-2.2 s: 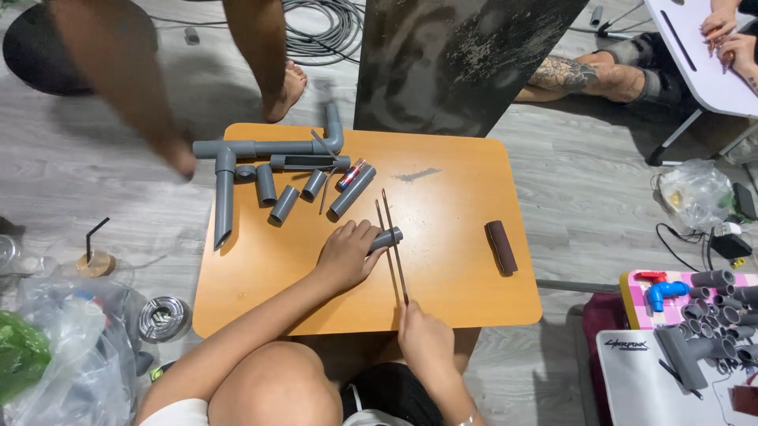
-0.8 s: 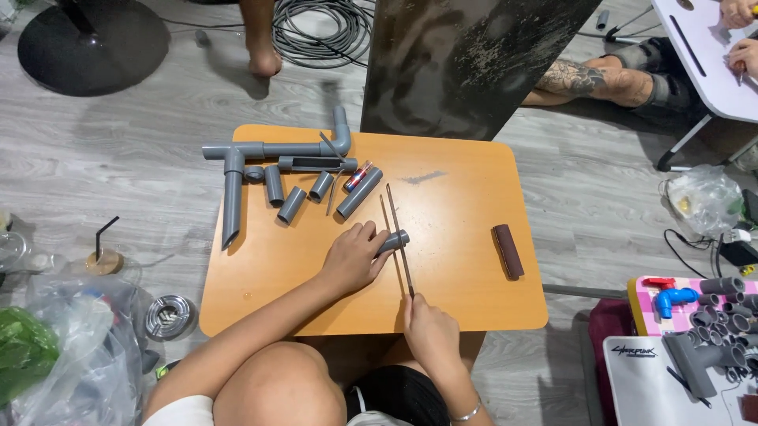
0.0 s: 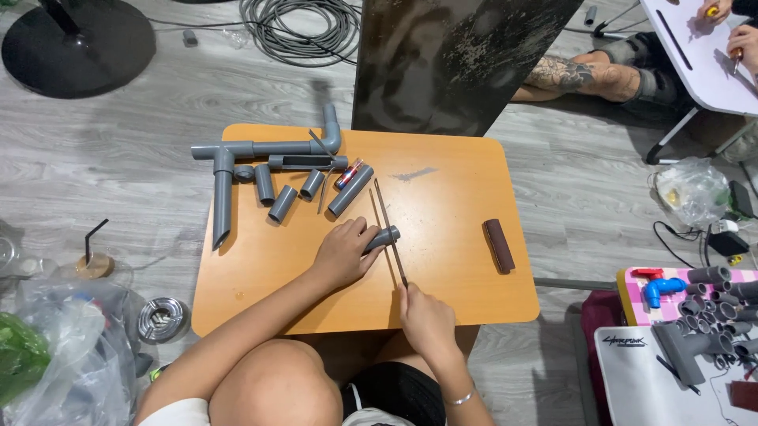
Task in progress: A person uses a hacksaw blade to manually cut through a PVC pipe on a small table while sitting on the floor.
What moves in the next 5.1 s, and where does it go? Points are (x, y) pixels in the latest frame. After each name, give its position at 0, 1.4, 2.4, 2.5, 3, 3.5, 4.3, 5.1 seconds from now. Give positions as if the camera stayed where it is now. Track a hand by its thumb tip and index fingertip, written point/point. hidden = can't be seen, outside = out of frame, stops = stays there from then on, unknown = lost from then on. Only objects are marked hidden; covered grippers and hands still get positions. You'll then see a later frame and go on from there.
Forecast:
right hand: (402, 289)/(412, 305) (393, 280)/(399, 300) (396, 291)/(403, 299) (399, 297)/(407, 302) (399, 308)/(410, 303) (386, 321)/(404, 289) (389, 318)/(404, 295) (391, 314)/(406, 316)

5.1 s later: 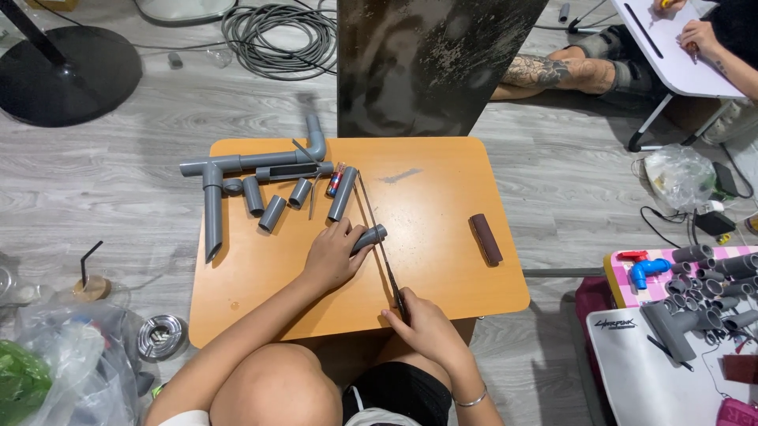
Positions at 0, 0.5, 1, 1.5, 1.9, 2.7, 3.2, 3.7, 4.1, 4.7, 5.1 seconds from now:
hacksaw blade with black handle: (383, 248) (383, 250) (384, 249) (385, 248) (380, 235) (381, 233) (387, 246) (387, 246) (379, 227) (382, 238) (388, 253)
right hand: (384, 313)/(399, 314) (386, 314)/(397, 314) (385, 313)/(399, 314) (398, 297)/(405, 304) (391, 285)/(395, 289) (391, 283)/(399, 287) (675, 130)/(755, 91) (400, 294)/(415, 280) (388, 281)/(397, 287) (390, 288)/(400, 297) (400, 303)/(410, 312)

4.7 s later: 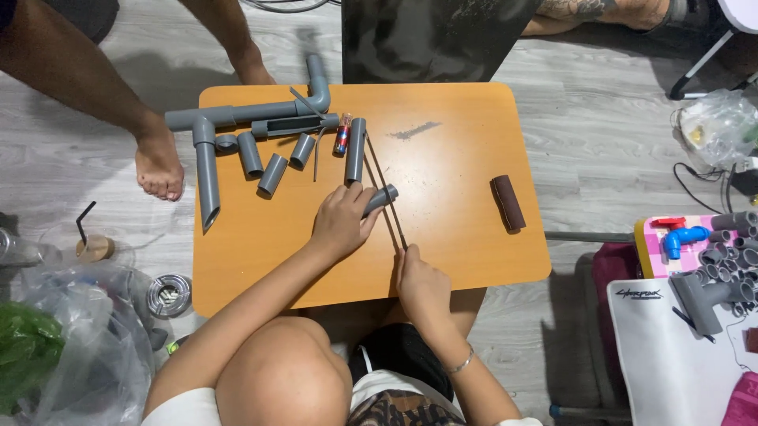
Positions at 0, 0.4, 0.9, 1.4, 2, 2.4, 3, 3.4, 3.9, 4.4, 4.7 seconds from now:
hacksaw blade with black handle: (391, 201) (397, 217) (397, 223) (391, 201) (393, 197) (397, 199) (394, 195) (399, 239) (392, 199) stops
right hand: (399, 254)/(409, 263) (409, 270)/(419, 279) (410, 279)/(419, 281) (400, 254)/(408, 261) (403, 245)/(410, 259) (402, 255)/(413, 260) (401, 247)/(411, 257) (410, 300)/(420, 311) (397, 249)/(402, 265) stops

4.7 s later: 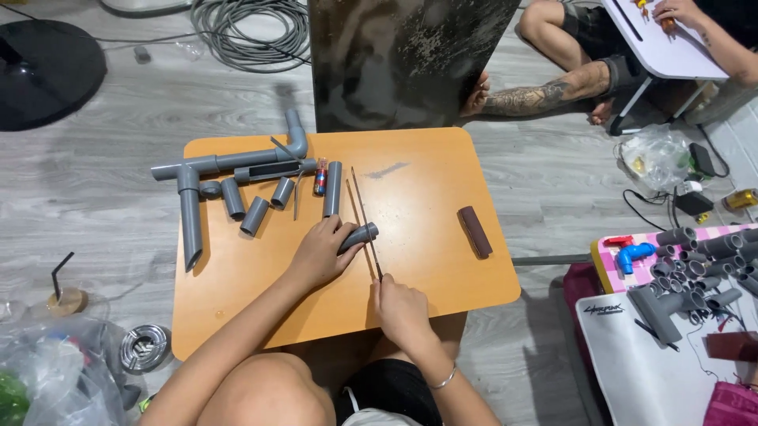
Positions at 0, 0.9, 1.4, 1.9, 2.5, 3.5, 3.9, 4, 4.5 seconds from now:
right hand: (375, 280)/(385, 297) (384, 272)/(379, 300) (382, 287)/(389, 298) (386, 291)/(392, 310) (381, 280)/(389, 295) (382, 292)/(391, 306) (379, 280)/(390, 295) (378, 278)/(390, 292) (385, 296)/(397, 311)

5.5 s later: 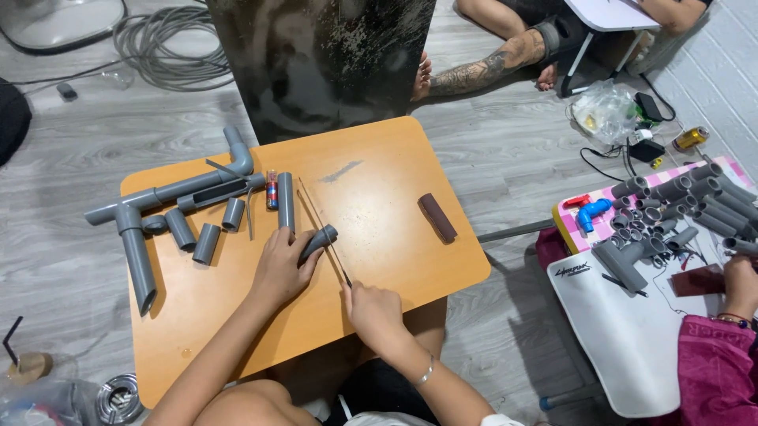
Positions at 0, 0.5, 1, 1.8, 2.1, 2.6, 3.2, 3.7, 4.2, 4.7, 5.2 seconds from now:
hacksaw blade with black handle: (330, 243) (331, 242) (335, 255) (335, 255) (335, 255) (335, 255) (335, 255) (320, 242) (317, 234) (323, 264) (309, 246)
left hand: (318, 249)/(314, 232) (317, 251)/(311, 233) (315, 251)/(309, 234) (316, 248)/(312, 232) (318, 248)/(313, 231) (315, 248)/(310, 231) (316, 247)/(310, 231) (312, 251)/(307, 236) (312, 253)/(306, 240) (304, 250)/(297, 235) (305, 252)/(297, 243)
right hand: (346, 285)/(361, 299) (351, 289)/(363, 297) (718, 286)/(688, 255) outside outside outside/(744, 235) (707, 260)/(737, 230) (352, 303)/(355, 286) (336, 274)/(347, 280) (355, 313)/(368, 321) (339, 286)/(350, 296)

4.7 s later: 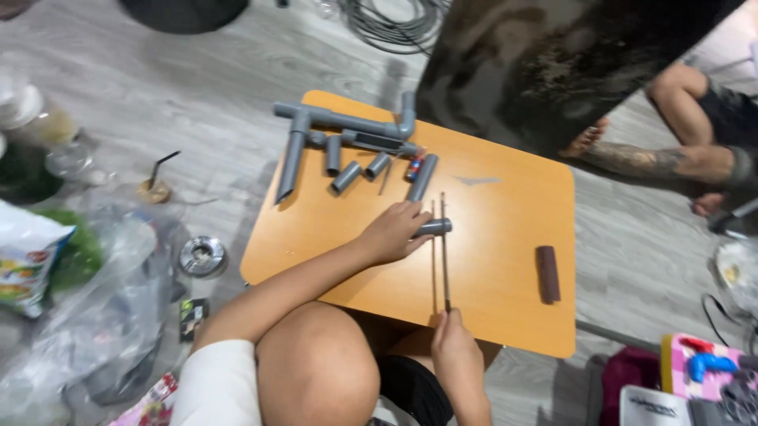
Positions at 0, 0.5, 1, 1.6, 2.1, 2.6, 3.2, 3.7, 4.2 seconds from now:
hacksaw blade with black handle: (445, 258) (442, 236) (442, 253) (442, 264) (443, 256) (443, 269) stops
right hand: (441, 316)/(445, 329) (440, 285)/(440, 298) (444, 294)/(431, 294) (437, 308)/(423, 310) (445, 296)/(427, 296) (440, 311)/(432, 322) (437, 316)/(428, 325) stops

